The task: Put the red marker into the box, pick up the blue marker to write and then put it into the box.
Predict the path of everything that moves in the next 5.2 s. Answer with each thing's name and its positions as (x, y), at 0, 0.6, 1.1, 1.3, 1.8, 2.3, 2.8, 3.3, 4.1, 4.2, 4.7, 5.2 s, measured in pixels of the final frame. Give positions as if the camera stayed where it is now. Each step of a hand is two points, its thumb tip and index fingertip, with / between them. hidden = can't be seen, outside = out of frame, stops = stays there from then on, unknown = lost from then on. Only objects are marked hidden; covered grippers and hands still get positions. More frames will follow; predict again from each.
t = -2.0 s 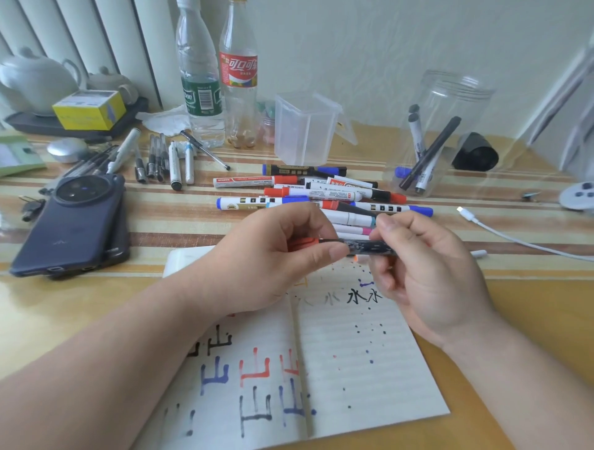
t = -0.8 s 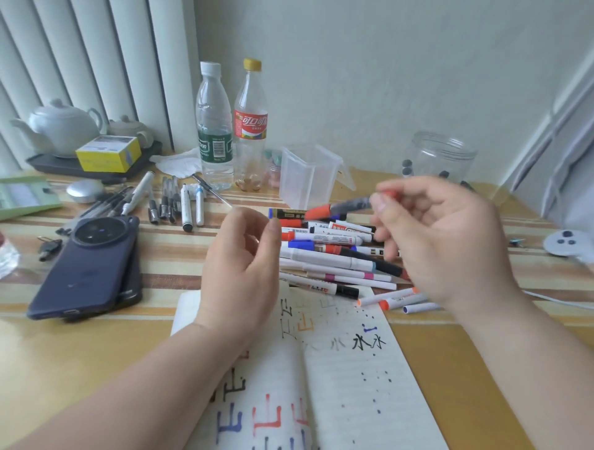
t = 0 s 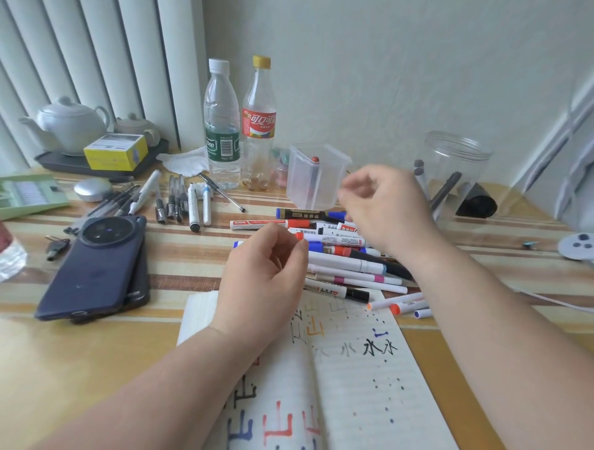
white marker with light blue ends: (342, 263) (346, 260) (399, 246) (401, 251) (423, 242) (404, 244) (368, 320) (358, 341) (365, 307) (367, 311) (362, 312) (378, 259)
left hand: (301, 241)/(299, 256) (301, 241)/(301, 255) (357, 285)/(343, 281) (350, 273)/(339, 281) (366, 259)/(337, 292) (356, 267)/(323, 291) (320, 222)/(338, 252) (238, 198)/(255, 216) (297, 217)/(325, 239) (295, 215)/(327, 237) (326, 235)/(355, 265) (326, 236)/(340, 247)
right hand: (341, 188)/(341, 184) (367, 261)/(351, 257) (359, 263)/(354, 260) (363, 251)/(356, 255) (384, 227)/(384, 253) (368, 229)/(375, 254) (313, 292)/(354, 335) (305, 294)/(336, 337) (343, 285)/(351, 308) (337, 287)/(344, 313) (308, 289)/(340, 333) (368, 202)/(363, 261)

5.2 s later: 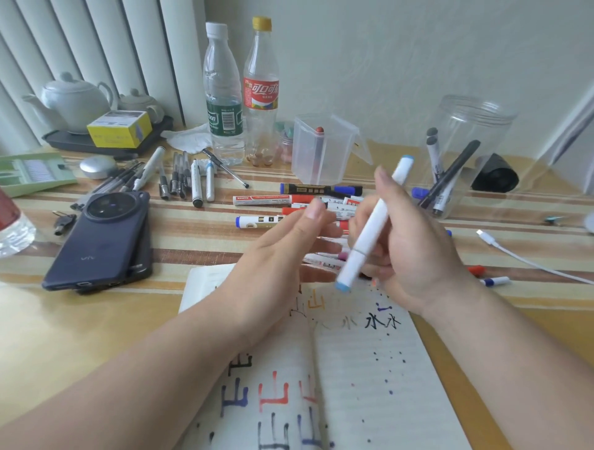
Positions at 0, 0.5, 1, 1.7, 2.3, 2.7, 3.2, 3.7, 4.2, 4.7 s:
white marker with light blue ends: (375, 224) (528, 175) (433, 203) (400, 297) (390, 300) (390, 297) (393, 294) (466, 255) (421, 266) (425, 259)
left hand: (324, 204)/(342, 219) (299, 197)/(278, 248) (310, 213)/(302, 261) (332, 251)/(310, 295) (335, 258)/(317, 300) (335, 258)/(319, 301) (333, 259)/(317, 297) (345, 273)/(338, 277) (364, 285)/(339, 290) (376, 294)/(351, 303)
right hand: (371, 169)/(365, 232) (488, 163)/(506, 182) (404, 189)/(429, 223) (349, 328)/(344, 327) (340, 336)/(350, 336) (334, 325)/(350, 332) (337, 323)/(357, 332) (396, 268)/(398, 269) (360, 278)/(391, 276) (375, 261)/(384, 278)

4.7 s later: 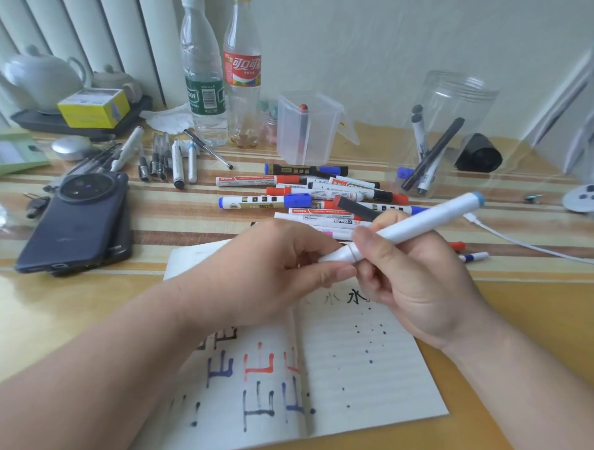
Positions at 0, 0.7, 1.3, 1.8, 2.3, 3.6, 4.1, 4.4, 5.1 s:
white marker with light blue ends: (404, 230) (383, 211) (434, 210) (385, 274) (373, 290) (371, 272) (427, 239) (425, 237) (389, 232)
left hand: (355, 266)/(332, 277) (334, 240)/(341, 231) (337, 205)/(349, 215) (321, 193)/(347, 217) (329, 203)/(348, 224) (324, 204)/(351, 227) (312, 245)/(331, 213) (324, 257)/(339, 203) (340, 258)/(346, 224)
right hand: (354, 233)/(364, 251) (401, 221)/(360, 201) (405, 198)/(402, 227) (333, 305)/(337, 299) (319, 324)/(334, 320) (322, 302)/(341, 308) (373, 232)/(383, 234) (370, 232)/(374, 237) (355, 239)/(364, 254)

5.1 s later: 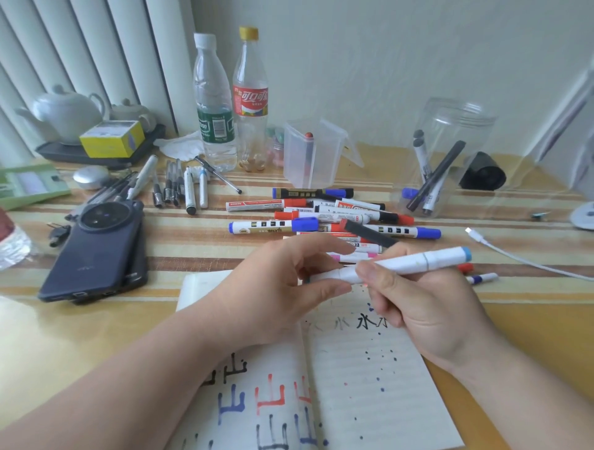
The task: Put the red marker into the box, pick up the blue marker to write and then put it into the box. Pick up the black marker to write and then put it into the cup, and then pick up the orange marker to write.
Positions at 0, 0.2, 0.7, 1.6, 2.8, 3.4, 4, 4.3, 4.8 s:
white marker with light blue ends: (394, 266) (385, 260) (361, 268) (328, 118) (298, 132) stops
black whiteboard marker: hidden hidden hidden hidden (395, 231) (382, 227) (437, 218) (402, 295) (401, 301)
black marker cap: hidden hidden hidden hidden hidden hidden (296, 251) (304, 260) (320, 277)
left hand: (348, 285)/(353, 250) (346, 274)/(350, 262) (329, 230)/(347, 268) (282, 198)/(294, 225) (350, 258)/(338, 266) (341, 252)/(342, 263) (297, 212)/(328, 205) (320, 232)/(351, 229) (339, 244)/(367, 242)
right hand: (362, 267)/(371, 281) (404, 233)/(375, 244) (394, 255)/(390, 266) (343, 90)/(353, 74) (344, 275)/(343, 266) (334, 227)/(352, 239) (404, 224)/(396, 235) (362, 322)/(354, 322) (359, 330)/(364, 328)

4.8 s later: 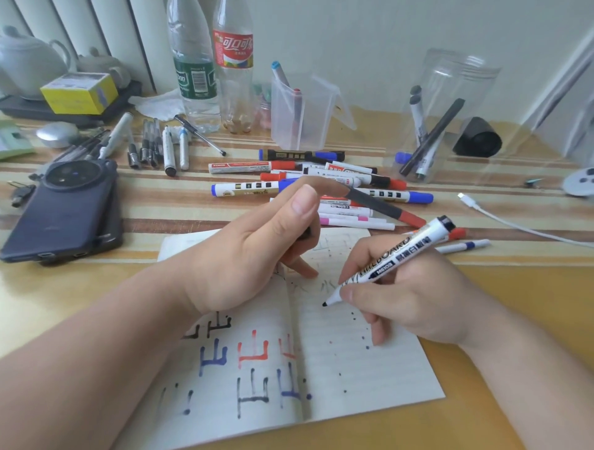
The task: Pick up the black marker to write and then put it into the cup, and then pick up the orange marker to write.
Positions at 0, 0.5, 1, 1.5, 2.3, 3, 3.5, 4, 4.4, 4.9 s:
black whiteboard marker: (390, 261) (390, 258) (388, 261) (381, 271) (392, 258) (435, 231) (407, 233) (406, 215) (369, 235) (359, 211)
black marker cap: (305, 233) (307, 239) hidden hidden hidden (313, 241) (325, 253) (316, 235) (302, 253) (324, 233)
left hand: (325, 189)/(357, 198) (329, 193)/(358, 202) (333, 196)/(362, 206) (336, 198)/(362, 206) (336, 199)/(363, 204) (300, 250)/(354, 191) (333, 269)/(356, 199) (340, 244)/(324, 234) (319, 177)/(327, 224) (349, 232)/(327, 222)
right hand: (346, 289)/(351, 288) (340, 282)/(353, 287) (338, 285)/(351, 293) (332, 300)/(346, 302) (346, 291)/(360, 295) (372, 243)/(376, 237) (348, 254)/(360, 246) (396, 206)/(375, 217) (366, 236)/(348, 239) (368, 204)/(367, 210)

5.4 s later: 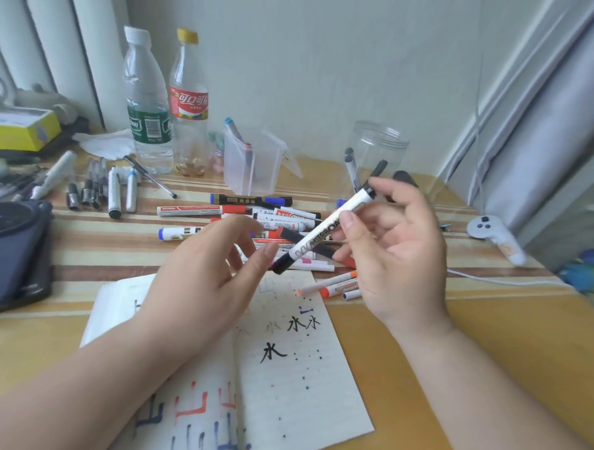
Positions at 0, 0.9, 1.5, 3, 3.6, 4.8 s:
black whiteboard marker: (323, 230) (360, 174) stops
thin white and orange marker: (327, 282) (327, 282) (317, 289) (339, 223) (343, 230) (342, 308)
left hand: (275, 243)/(266, 235) (257, 250)/(250, 270) (257, 254)/(249, 274) (264, 243)/(242, 286) (268, 257)/(263, 284) (283, 282)/(275, 308)
right hand: (346, 215)/(366, 188) (322, 209)/(317, 205) (314, 290)/(300, 292) (324, 203)/(317, 229) (314, 234)/(311, 252) (310, 321)/(318, 325)

